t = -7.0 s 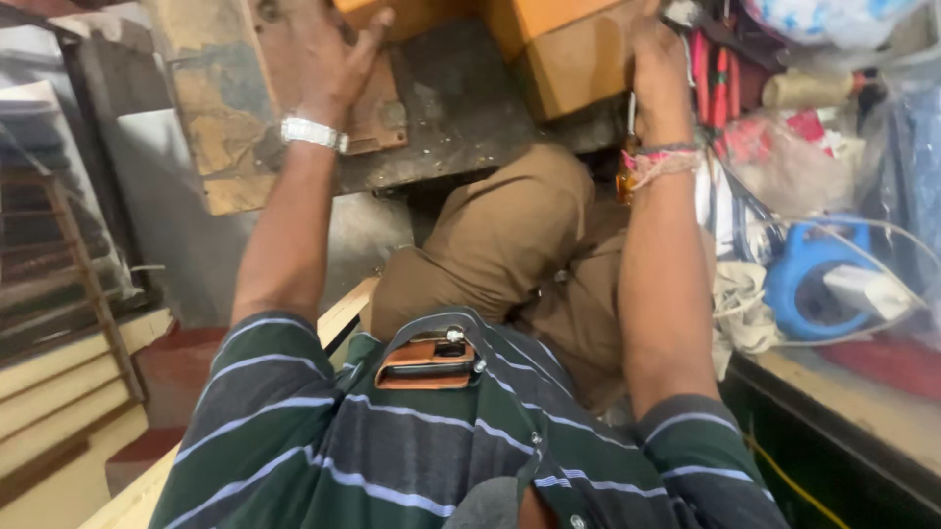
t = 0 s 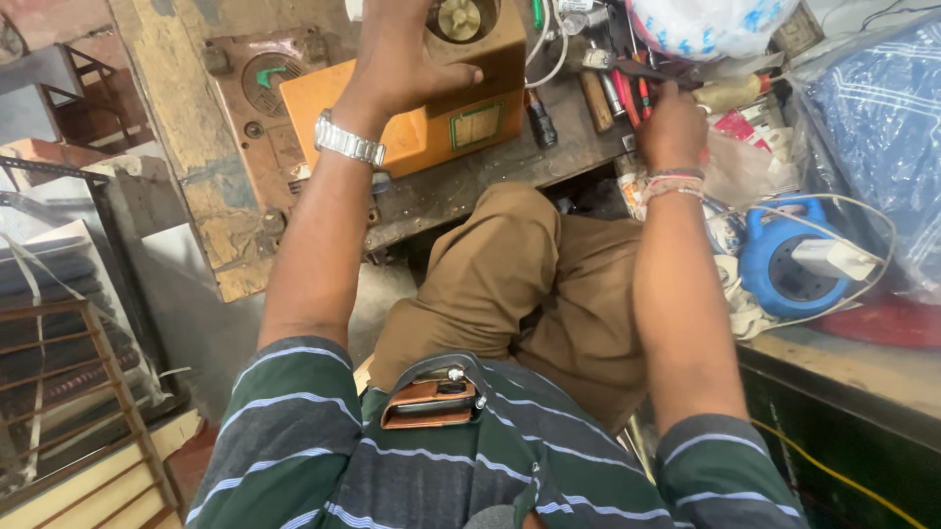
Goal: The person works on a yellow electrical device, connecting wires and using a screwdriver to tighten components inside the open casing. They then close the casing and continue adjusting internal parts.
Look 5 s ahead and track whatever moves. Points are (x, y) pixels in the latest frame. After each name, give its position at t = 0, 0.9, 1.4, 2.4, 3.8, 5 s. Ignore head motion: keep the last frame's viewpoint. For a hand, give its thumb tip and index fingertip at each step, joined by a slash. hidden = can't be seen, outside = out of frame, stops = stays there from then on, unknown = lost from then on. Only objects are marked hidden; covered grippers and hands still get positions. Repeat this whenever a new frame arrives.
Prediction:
yellow-orange mixer grinder body: (419, 96) (374, 118) stops
red-handled screwdriver with green cap: hidden (453, 212) (392, 187) (339, 206) (439, 234) (622, 78)
wooden-handled hammer: (594, 94) (594, 94) (594, 94) (594, 94) (572, 89) (717, 67)
left hand: (474, 74)/outside (484, 225)/(481, 185) (416, 194)/(412, 171) (364, 192)/(352, 180) (481, 242)/(477, 214) (672, 106)/(671, 31)
right hand: (647, 110)/(660, 91) (591, 104)/(598, 81) (585, 117)/(600, 109) (436, 224)/(437, 214) (588, 66)/(573, 79) (703, 76)/(690, 72)

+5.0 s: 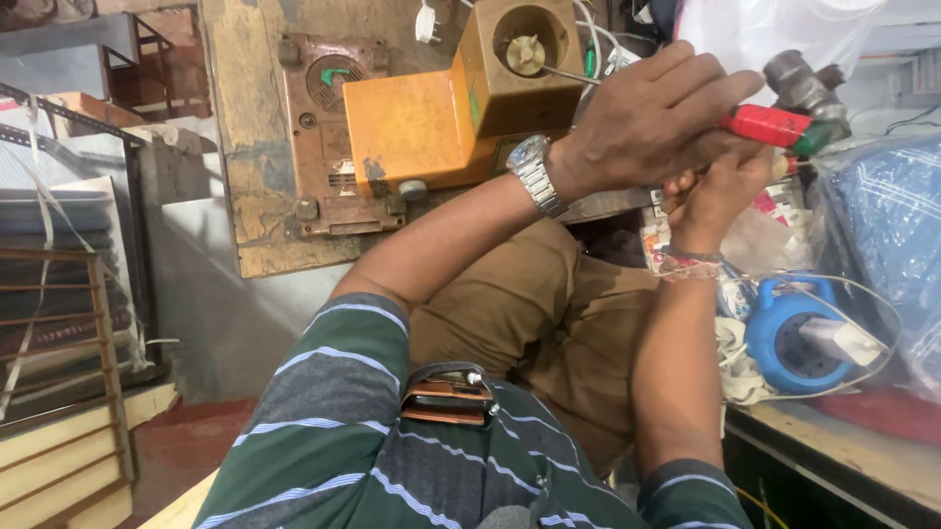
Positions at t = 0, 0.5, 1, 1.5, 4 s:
red-handled screwdriver with green cap: (691, 112) (664, 114) (645, 116) (645, 151) (666, 131)
wooden-handled hammer: (772, 121) (791, 128) (844, 358) (842, 303) hidden
left hand: (732, 145)/(749, 75) (706, 151)/(709, 98) (677, 156)/(692, 108) (697, 167)/(697, 144) (723, 153)/(727, 138)
right hand: (748, 132)/(736, 127) (769, 137)/(751, 141) (825, 334)/(801, 312) (808, 339)/(781, 307) unknown

